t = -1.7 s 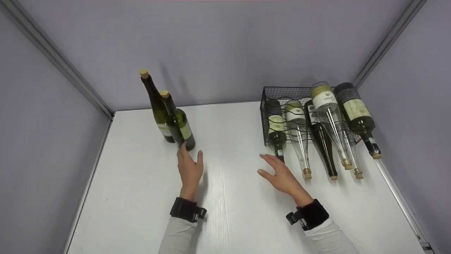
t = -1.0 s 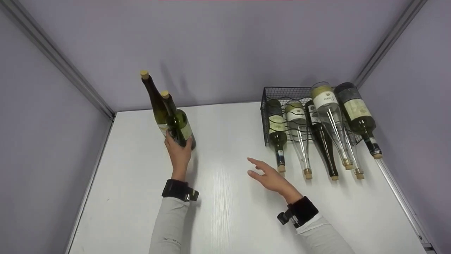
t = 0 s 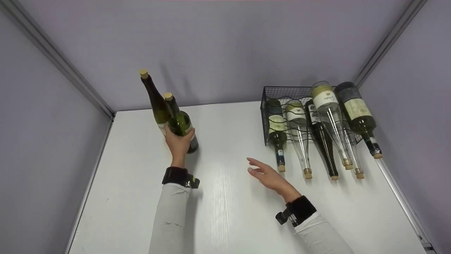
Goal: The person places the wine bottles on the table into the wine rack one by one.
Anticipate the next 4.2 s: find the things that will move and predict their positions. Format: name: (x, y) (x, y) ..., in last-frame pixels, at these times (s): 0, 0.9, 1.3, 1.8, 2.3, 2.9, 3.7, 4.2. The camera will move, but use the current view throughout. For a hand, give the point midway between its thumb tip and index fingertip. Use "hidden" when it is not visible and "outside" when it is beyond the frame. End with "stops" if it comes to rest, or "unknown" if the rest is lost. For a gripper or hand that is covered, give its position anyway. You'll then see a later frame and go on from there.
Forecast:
broad-shouldered green wine bottle: (181, 126) (197, 132) (217, 140) (226, 149) (227, 154) (230, 160) (236, 157) (243, 151)
left hand: (181, 124) (197, 131) (215, 139) (227, 147) (229, 152) (232, 157) (237, 157) (241, 158)
right hand: (247, 165) (247, 165) (250, 161) (252, 158) (246, 167) (245, 176) (250, 178) (256, 175)

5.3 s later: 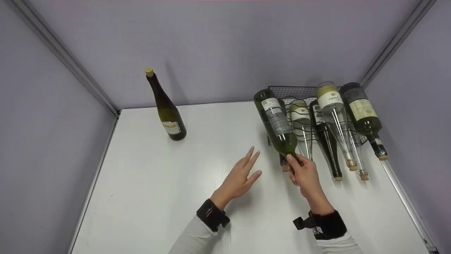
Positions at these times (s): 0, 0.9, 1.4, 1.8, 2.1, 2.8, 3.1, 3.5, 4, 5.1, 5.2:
broad-shouldered green wine bottle: (280, 128) (308, 122) (310, 122) (311, 120) stops
left hand: (259, 161) (272, 164) stops
right hand: (286, 158) (308, 150) (310, 146) (310, 142) (311, 139) (320, 135) (318, 136) (318, 136) (315, 139) stops

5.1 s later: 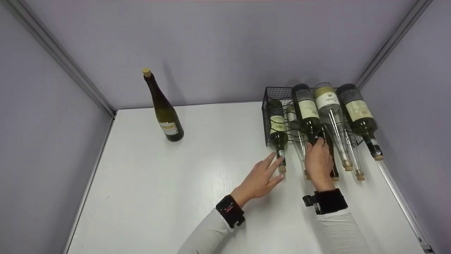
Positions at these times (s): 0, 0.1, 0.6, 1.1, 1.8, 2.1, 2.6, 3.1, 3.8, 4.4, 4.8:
tall tapered olive-brown wine bottle: (163, 109) (163, 109) (163, 109) (163, 109) (163, 109) (163, 109) (163, 109) (163, 109) (163, 108) (167, 111) (170, 116)
left hand: (282, 166) (283, 166) (282, 166) (266, 161) (228, 154) (208, 148) (176, 138) (163, 124) (158, 104) (164, 106) (169, 109)
right hand: (315, 141) (314, 141) (314, 139) (301, 139) (273, 155) (261, 161) (251, 162) (247, 162) (247, 162) (246, 162) (244, 160)

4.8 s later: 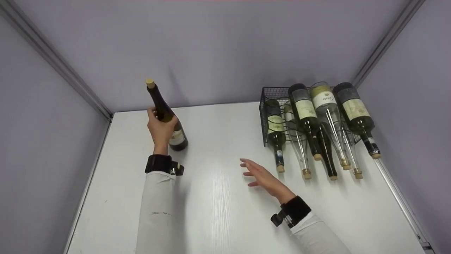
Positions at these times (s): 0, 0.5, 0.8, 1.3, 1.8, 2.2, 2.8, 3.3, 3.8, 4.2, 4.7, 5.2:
tall tapered olive-brown wine bottle: (167, 119) (173, 124) (186, 128) (201, 141) (212, 149) (216, 153) (221, 156) (221, 154) (230, 148) (244, 143) (256, 133) (272, 124)
left hand: (166, 111) (174, 114) (191, 118) (215, 137) (227, 151) (232, 159) (240, 166) (241, 164) (240, 161) (244, 163) (246, 157) (249, 156)
right hand: (242, 162) (242, 160) (244, 159) (246, 158) (247, 155) (239, 167) (241, 181) (244, 180) (251, 179) (259, 176) (268, 171) (278, 164)

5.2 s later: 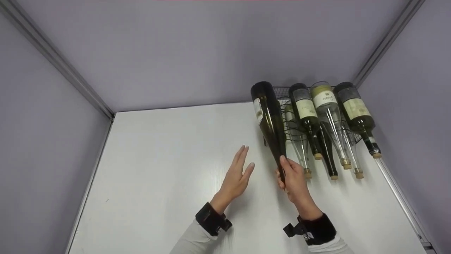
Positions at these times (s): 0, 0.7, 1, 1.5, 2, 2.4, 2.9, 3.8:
tall tapered olive-brown wine bottle: (272, 123) (283, 122) (284, 122) (281, 122) stops
left hand: (249, 155) (260, 154) (263, 156) (263, 156) stops
right hand: (278, 163) (285, 154) (286, 152) (280, 149) stops

